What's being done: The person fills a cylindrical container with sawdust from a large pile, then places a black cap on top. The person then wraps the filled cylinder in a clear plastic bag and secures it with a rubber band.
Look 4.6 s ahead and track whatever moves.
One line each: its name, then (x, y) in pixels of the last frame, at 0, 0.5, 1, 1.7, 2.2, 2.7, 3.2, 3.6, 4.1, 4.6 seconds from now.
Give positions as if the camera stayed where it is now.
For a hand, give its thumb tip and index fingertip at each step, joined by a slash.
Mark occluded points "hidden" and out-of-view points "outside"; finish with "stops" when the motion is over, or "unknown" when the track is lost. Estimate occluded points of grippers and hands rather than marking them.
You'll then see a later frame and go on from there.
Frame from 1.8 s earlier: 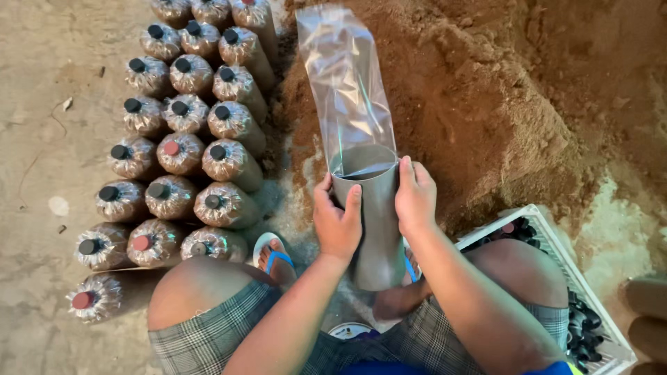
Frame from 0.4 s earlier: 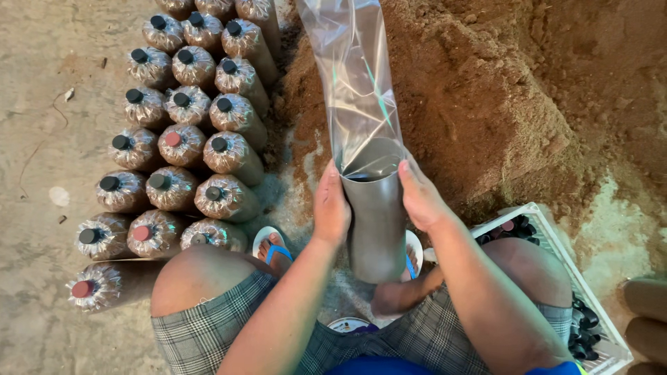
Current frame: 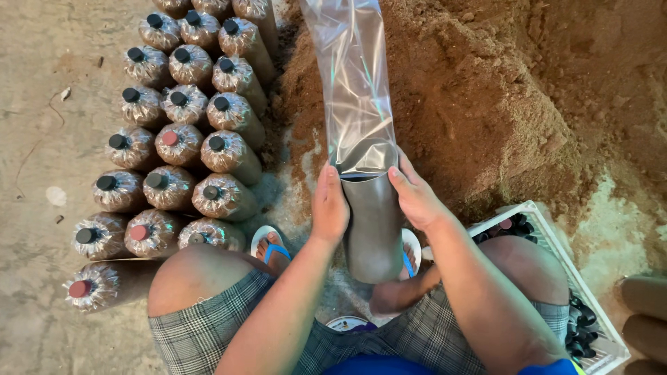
gray plastic pipe: (371, 219) (374, 224) (367, 226) (364, 222) (366, 224) (368, 225) (374, 193) (378, 145) (368, 140) (360, 200)
clear plastic bag: (353, 78) (359, 85) (348, 92) (346, 91) (342, 97) (347, 100) (302, 141) (336, 213) (363, 273) (364, 278)
left hand: (330, 166)/(335, 152) (345, 170)/(341, 154) (345, 168)/(345, 159) (340, 162)/(336, 161) (353, 167)/(347, 176) (361, 161)/(352, 175) (320, 158)/(287, 158) (321, 161)/(331, 157) (372, 185)/(344, 160) (387, 213)/(356, 218)
right hand: (385, 166)/(389, 141) (390, 163)/(392, 144) (376, 162)/(378, 151) (373, 160)/(371, 156) (369, 165)/(369, 152) (370, 159)/(368, 162) (392, 153)/(364, 158) (399, 158)/(386, 165) (365, 177)/(389, 144) (364, 217)/(365, 229)

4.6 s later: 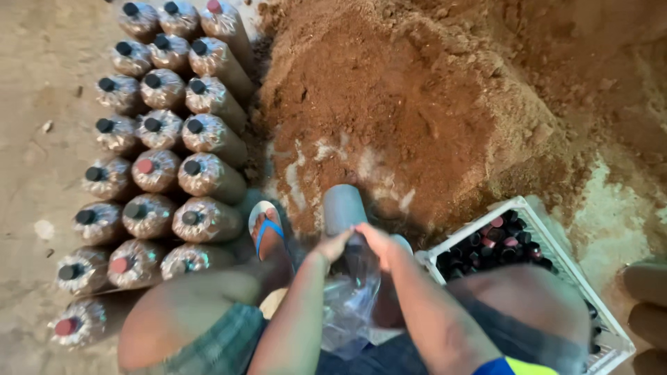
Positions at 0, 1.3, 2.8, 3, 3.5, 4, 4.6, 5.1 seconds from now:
gray plastic pipe: (344, 213) (338, 182) (372, 83) (373, 84) (359, 167) (360, 155) (365, 108) (368, 91)
clear plastic bag: (352, 292) (335, 270) (352, 168) (349, 181) (354, 226) (350, 223) (356, 183) (361, 167)
left hand: (370, 225)/(342, 230) (347, 206)/(319, 198) (366, 141)/(335, 91) (371, 146)/(340, 91) (375, 186)/(343, 175) (369, 178)/(341, 169) (371, 128)/(349, 118) (375, 123)/(347, 98)
right hand: (348, 230)/(352, 241) (343, 194)/(349, 201) (350, 138)/(391, 94) (356, 140)/(398, 94) (361, 181)/(354, 194) (358, 169)/(365, 174) (364, 131)/(381, 127) (361, 121)/(382, 101)

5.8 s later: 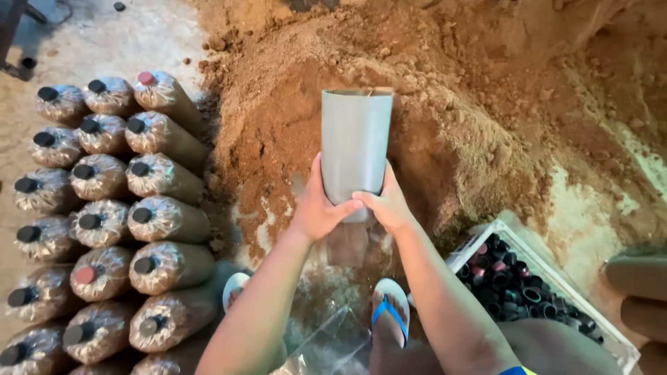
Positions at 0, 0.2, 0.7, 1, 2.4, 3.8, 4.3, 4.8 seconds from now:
gray plastic pipe: (354, 149) (343, 190) (356, 186) (332, 144) (337, 174) (318, 138) (330, 177) (317, 213)
clear plastic bag: (350, 242) (350, 269) (354, 266) (346, 222) (335, 289) (320, 225) (332, 268) (336, 328)
left hand: (364, 205)/(318, 153) (363, 229)/(322, 203) (369, 207)/(335, 197) (347, 167)/(316, 158) (354, 244)/(298, 186) (328, 182)/(294, 149) (345, 246)/(303, 184) (338, 282)/(299, 227)
right hand: (348, 194)/(371, 151) (342, 214)/(355, 208) (362, 206)/(360, 214) (333, 164)/(348, 153) (333, 225)/(351, 180) (307, 185)/(334, 145) (321, 240)/(356, 178) (320, 265)/(343, 212)

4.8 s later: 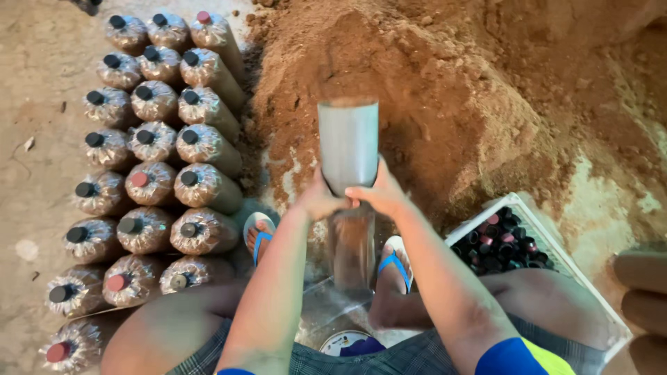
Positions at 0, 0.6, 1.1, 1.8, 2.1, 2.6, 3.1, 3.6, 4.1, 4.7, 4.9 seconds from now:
gray plastic pipe: (348, 148) (305, 169) (327, 98) (349, 100) (348, 99) (356, 121) (354, 117) (354, 125) (366, 142) (338, 142) (326, 172)
clear plastic bag: (351, 250) (319, 245) (317, 174) (327, 181) (338, 191) (345, 200) (343, 200) (340, 200) (334, 203) (335, 234) (337, 259)
left hand: (359, 206)/(330, 161) (316, 197)/(294, 189) (330, 123)/(307, 105) (340, 154)/(314, 103) (344, 166)/(307, 102) (348, 183)/(316, 123) (346, 184)/(313, 123) (346, 188)/(317, 136) (334, 199)/(320, 152) (345, 184)/(318, 179) (337, 203)/(312, 211)
right hand: (345, 192)/(370, 154) (300, 193)/(316, 186) (328, 119)/(338, 120) (330, 150)/(367, 114) (330, 163)/(381, 106) (343, 187)/(377, 130) (340, 183)/(376, 129) (338, 187)/(369, 139) (344, 201)/(365, 160) (330, 179)/(344, 168) (315, 192)/(334, 203)

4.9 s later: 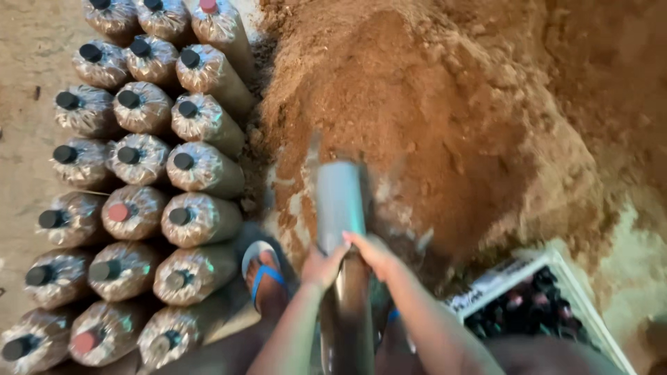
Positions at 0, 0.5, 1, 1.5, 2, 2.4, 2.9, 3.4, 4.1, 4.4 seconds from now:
gray plastic pipe: (341, 204) (362, 124) (377, 158) (381, 190) (374, 195) (377, 192) (366, 203) (382, 237) (459, 196) (415, 228)
clear plastic bag: (347, 310) (353, 214) (352, 258) (362, 271) (351, 269) (352, 270) (349, 260) (351, 268) (367, 232) (362, 225)
left hand: (352, 245)/(320, 243) (372, 155)/(343, 154) (383, 220)/(350, 181) (377, 265)/(341, 195) (358, 260)/(336, 199) (354, 258)/(328, 198) (357, 264)/(330, 201) (364, 275)/(336, 209) (356, 216)/(344, 202) (339, 209)/(337, 203)
right hand: (328, 233)/(346, 238) (359, 143)/(369, 156) (365, 210)/(384, 182) (355, 260)/(379, 206) (351, 258)/(371, 209) (348, 262)/(370, 209) (366, 271)/(385, 225) (382, 277)/(430, 276) (446, 229)/(489, 233) (412, 256)/(435, 246)

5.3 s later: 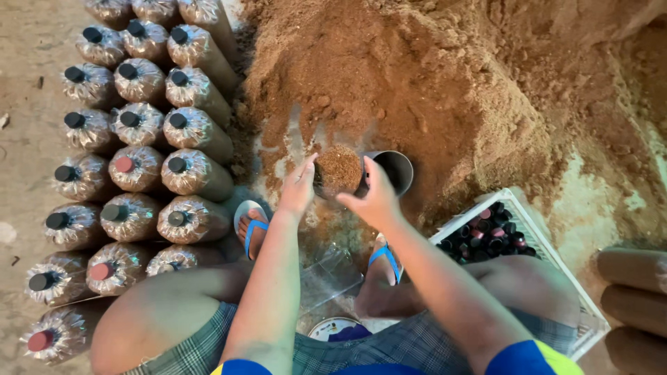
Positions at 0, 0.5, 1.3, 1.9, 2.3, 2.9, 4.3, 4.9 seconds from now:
clear plastic bag: (338, 175) (326, 170) (318, 210) (322, 225) (323, 228) (326, 172) (321, 203) (309, 178)
left hand: (311, 161)/(317, 152) (295, 152)/(311, 146) (326, 149)/(313, 159) (326, 163)/(313, 173) (323, 168)/(318, 178) (318, 161)/(309, 151) (298, 192)/(291, 198) (280, 176)/(286, 160)
right hand: (339, 198)/(366, 158) (316, 197)/(350, 151) (307, 147)/(317, 157) (319, 166)/(323, 171) (322, 170)/(325, 175) (326, 153)/(337, 148) (342, 178)/(346, 188) (310, 218)/(331, 165)

